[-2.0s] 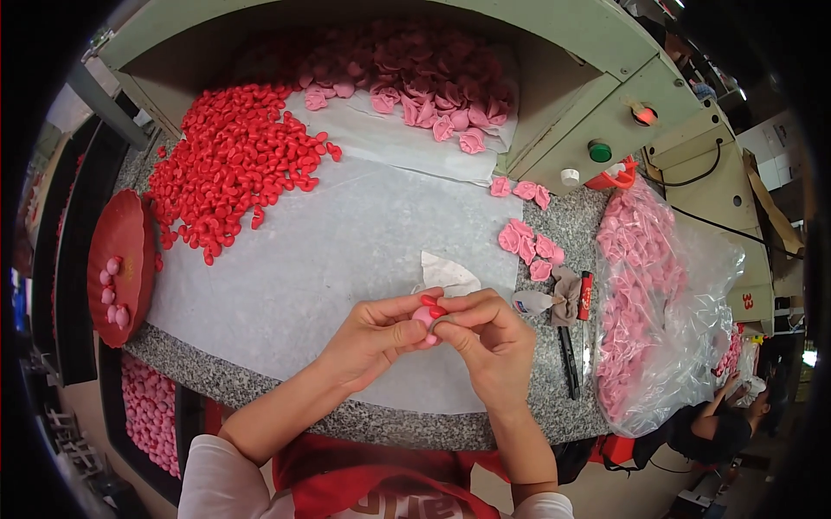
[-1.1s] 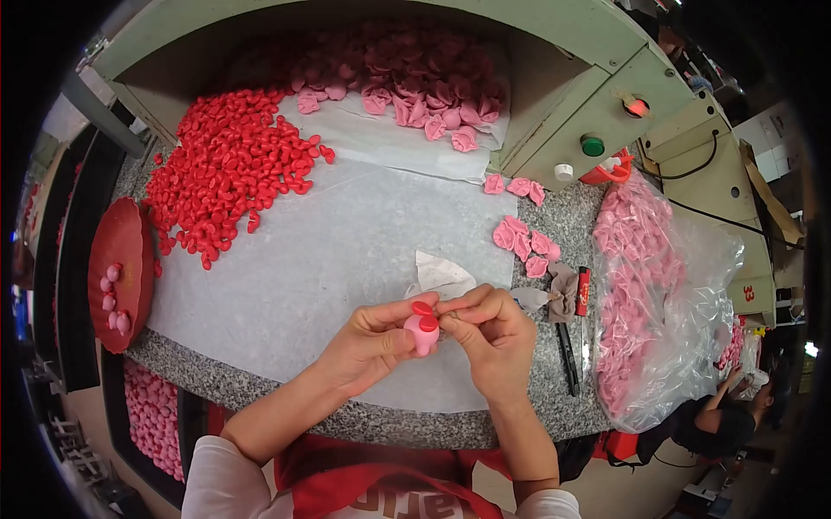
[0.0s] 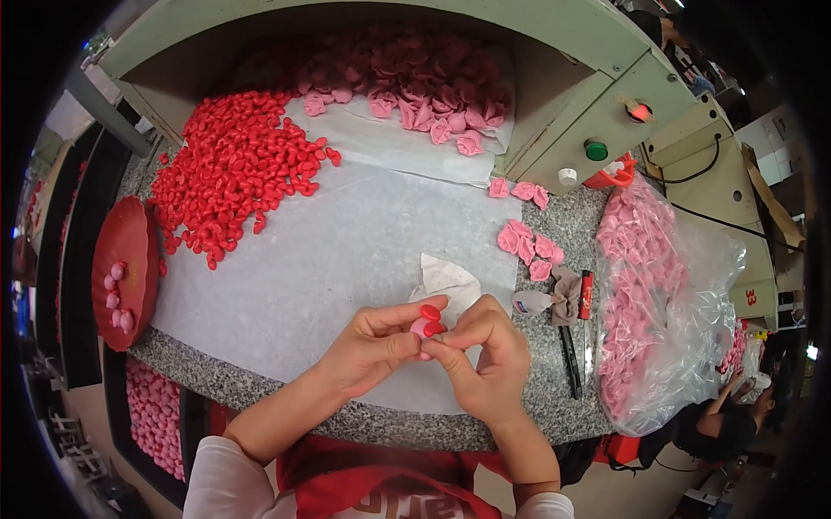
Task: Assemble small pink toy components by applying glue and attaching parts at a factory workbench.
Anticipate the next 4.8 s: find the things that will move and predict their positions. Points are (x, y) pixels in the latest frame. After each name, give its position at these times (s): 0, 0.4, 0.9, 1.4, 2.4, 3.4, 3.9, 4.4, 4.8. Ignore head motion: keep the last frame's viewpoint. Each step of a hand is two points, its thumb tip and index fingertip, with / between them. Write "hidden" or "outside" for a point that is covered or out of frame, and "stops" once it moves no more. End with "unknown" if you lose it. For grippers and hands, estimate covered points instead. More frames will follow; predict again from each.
pink toy figure with red feet: (426, 327) (421, 319) (422, 315) (400, 299) (415, 336) (418, 328) (391, 296) (392, 288) (397, 293)
small red square sanding pad: (463, 321) (476, 312) (446, 333) (441, 324) (442, 319) (463, 318) (474, 309) (467, 312) (455, 318)
left hand: (411, 334)/(435, 300) (404, 322)/(428, 281) (406, 322)/(427, 286) (393, 307)/(400, 275) (428, 345)/(427, 309) (429, 344)/(423, 302) (371, 283)/(414, 278) (359, 269)/(404, 272) (363, 275)/(402, 288)
right hand: (425, 343)/(450, 343) (470, 311)/(488, 307) (434, 336)/(451, 325) (439, 325)/(447, 312) (442, 318)/(454, 306) (456, 316)/(464, 306) (470, 306)/(485, 303) (462, 307)/(467, 291) (451, 313)/(457, 300)

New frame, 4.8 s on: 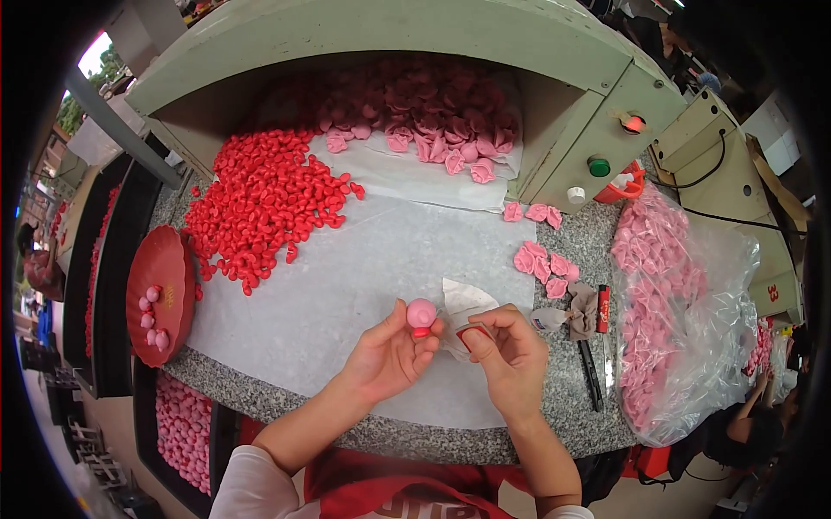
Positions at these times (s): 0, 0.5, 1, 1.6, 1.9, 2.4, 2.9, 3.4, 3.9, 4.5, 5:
pink toy figure with red feet: (421, 315) (437, 332) (438, 336) (442, 336) (443, 337) (431, 339) (432, 342) (439, 334) (442, 326) (412, 331) (407, 326)
small red square sanding pad: (474, 336) (474, 357) (477, 360) (480, 357) (481, 357) (487, 351) hidden hidden hidden (480, 320) (480, 320)
small glue bottle with blue label: (549, 319) (549, 319) (549, 319) (549, 319) (549, 319) (549, 319) (549, 319) hidden hidden (534, 337) (489, 395)
left hand: (389, 299)/(425, 311) (423, 340)/(437, 302) (430, 347)/(443, 314) (437, 350)/(447, 314) (439, 356)/(452, 314) (433, 349)/(441, 323) (437, 341)/(440, 333) (451, 339)/(455, 332) (457, 328)/(466, 315) (424, 342)/(418, 309) (415, 340)/(404, 305)
right hand: (470, 331)/(475, 320) (448, 351)/(460, 337) (445, 351)/(462, 341) (447, 351)/(466, 340) (451, 351)/(466, 339) (455, 348)/(463, 336) (471, 344)/(481, 325) (539, 329)/(572, 301) (545, 281)/(546, 275) (531, 346)/(545, 313) (469, 397)/(481, 362)

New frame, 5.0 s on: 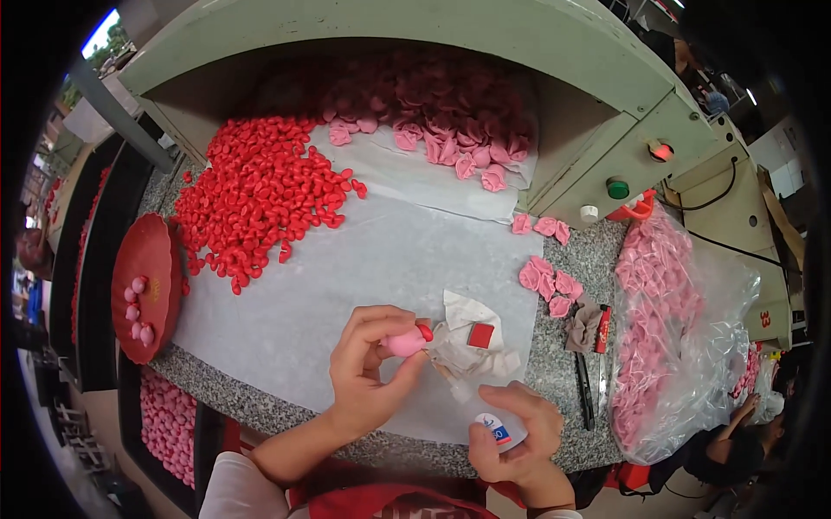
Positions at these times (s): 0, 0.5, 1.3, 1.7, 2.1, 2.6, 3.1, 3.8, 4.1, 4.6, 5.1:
pink toy figure with red feet: (409, 341) (409, 338) (408, 341) (409, 340) (409, 339) (410, 339) (412, 339) (415, 339) (431, 346) (431, 345) (436, 365)
small glue bottle with blue label: (493, 422) (495, 418) (494, 416) (494, 415) (493, 415) (493, 415) (494, 416) (550, 357) (562, 334) stops
crumpled white tissue: (470, 340) (470, 340) (470, 340) (470, 340) (470, 340) (470, 340) (470, 340) (470, 340) (470, 340) (479, 328) (451, 342)
right hand: (471, 420)/(488, 388) (474, 422)/(488, 386) (474, 419)/(487, 383) (474, 417)/(487, 385) (476, 416)/(487, 386) (476, 416)/(485, 386) (477, 417)/(486, 387) (537, 361)/(549, 333) (552, 344)/(568, 330) (483, 359)/(487, 351) (462, 361)/(472, 360)

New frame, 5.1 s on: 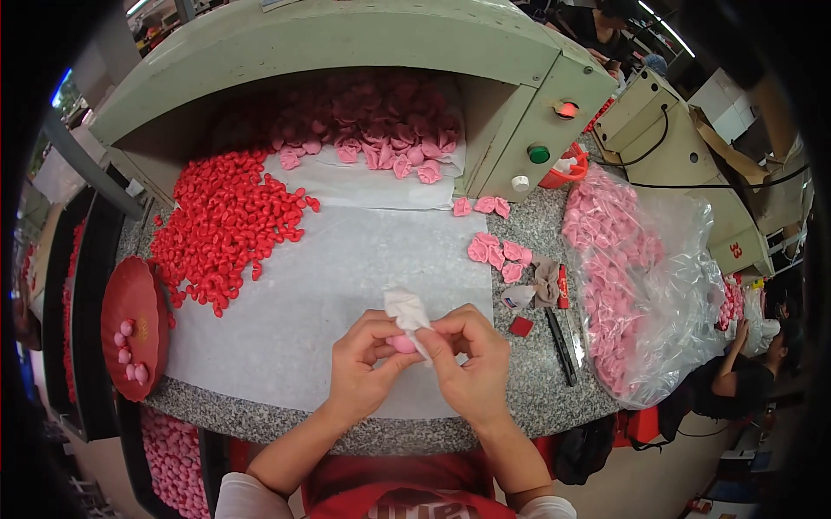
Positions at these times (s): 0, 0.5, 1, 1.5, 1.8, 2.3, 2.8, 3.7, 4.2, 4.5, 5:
small red square sanding pad: (521, 327) (521, 327) (521, 327) (521, 327) (521, 327) (521, 327) (521, 327) (451, 354) (440, 317) (430, 336) (424, 337)
crumpled white tissue: (409, 315) (457, 282) stops
left hand: (416, 358)/(408, 325) (417, 358)/(416, 315) (420, 359)/(420, 318) (421, 359)/(425, 321) (415, 363)/(425, 325) (412, 359)/(420, 332) (406, 353)/(406, 343) (416, 356)/(420, 335) (417, 352)/(421, 322) stops
right hand: (424, 334)/(434, 331) (428, 353)/(422, 334) (424, 353)/(423, 334) (424, 353)/(427, 341) (421, 359)/(424, 346) (422, 359)/(419, 346) (445, 358)/(457, 342) (450, 353)/(459, 339) (444, 322)/(453, 319) (425, 344)/(434, 334) (421, 340)/(428, 338)

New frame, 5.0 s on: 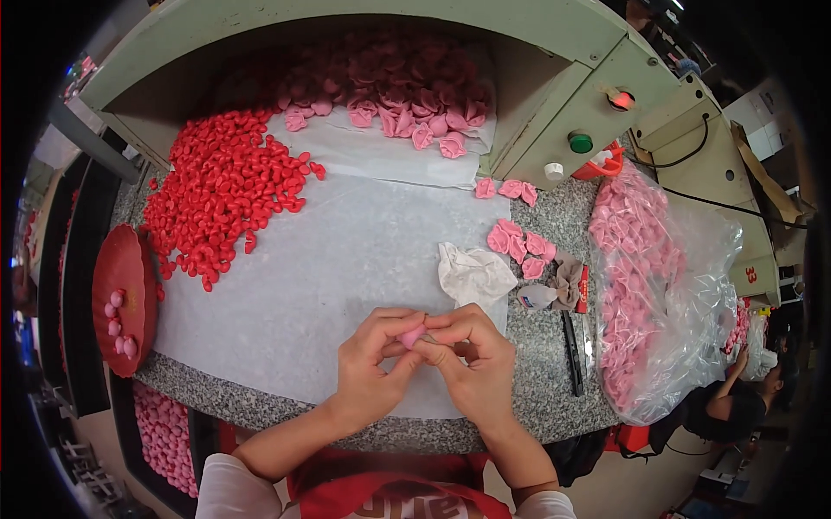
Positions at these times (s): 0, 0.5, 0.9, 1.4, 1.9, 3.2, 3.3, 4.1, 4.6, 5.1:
pink toy figure with red feet: (412, 336) (415, 335) (422, 342) (433, 344) (424, 345) stops
small red square sanding pad: (430, 337) (425, 343) (476, 312) (523, 351) stops
black utility knife: (573, 354) (573, 354) (573, 354) (572, 343) (537, 360) (480, 354) stops
left hand: (423, 350)/(421, 317) (425, 351)/(418, 322) (429, 359)/(425, 329) (434, 356)/(443, 314) (406, 345)/(426, 308) (401, 331)/(430, 312) stops
right hand: (426, 338)/(435, 336) (422, 345)/(433, 347) (472, 314)/(482, 320) (570, 347)/(585, 335) (529, 373)/(524, 357) (416, 364)/(469, 362) (416, 364)/(469, 362) unknown

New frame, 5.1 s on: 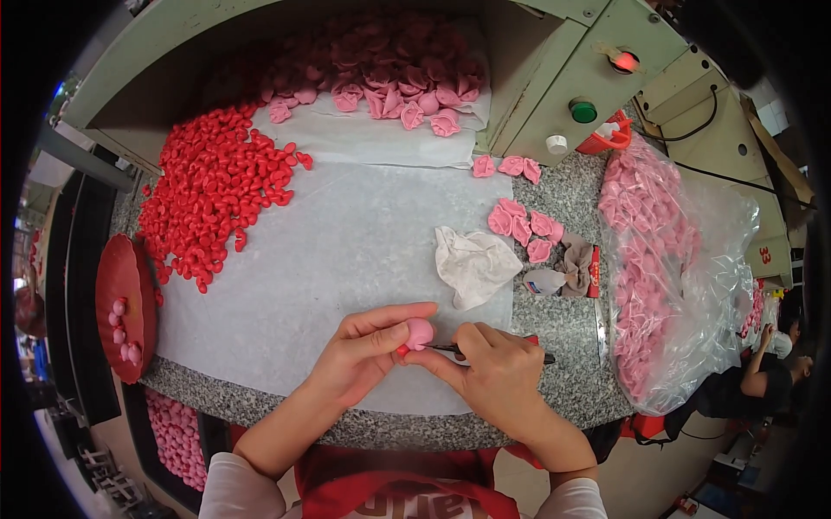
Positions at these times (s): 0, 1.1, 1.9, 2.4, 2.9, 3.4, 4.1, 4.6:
black utility knife: (484, 352) (493, 349) (494, 351) (492, 357) (494, 353) (491, 348) (465, 350) (468, 354)
left hand: (397, 328)/(427, 306) (405, 337)/(431, 317) (403, 338)/(430, 318) (404, 339)/(430, 319) (402, 340)/(416, 303) (400, 338)/(410, 296) (429, 356)/(417, 322) (423, 357)/(418, 334)
right hand: (417, 358)/(475, 359) (415, 368)/(471, 356) (417, 364)/(472, 357) (413, 372)/(468, 361) (412, 380)/(467, 361) (416, 366)/(469, 352) (416, 371)/(455, 348) (416, 368)/(456, 352)

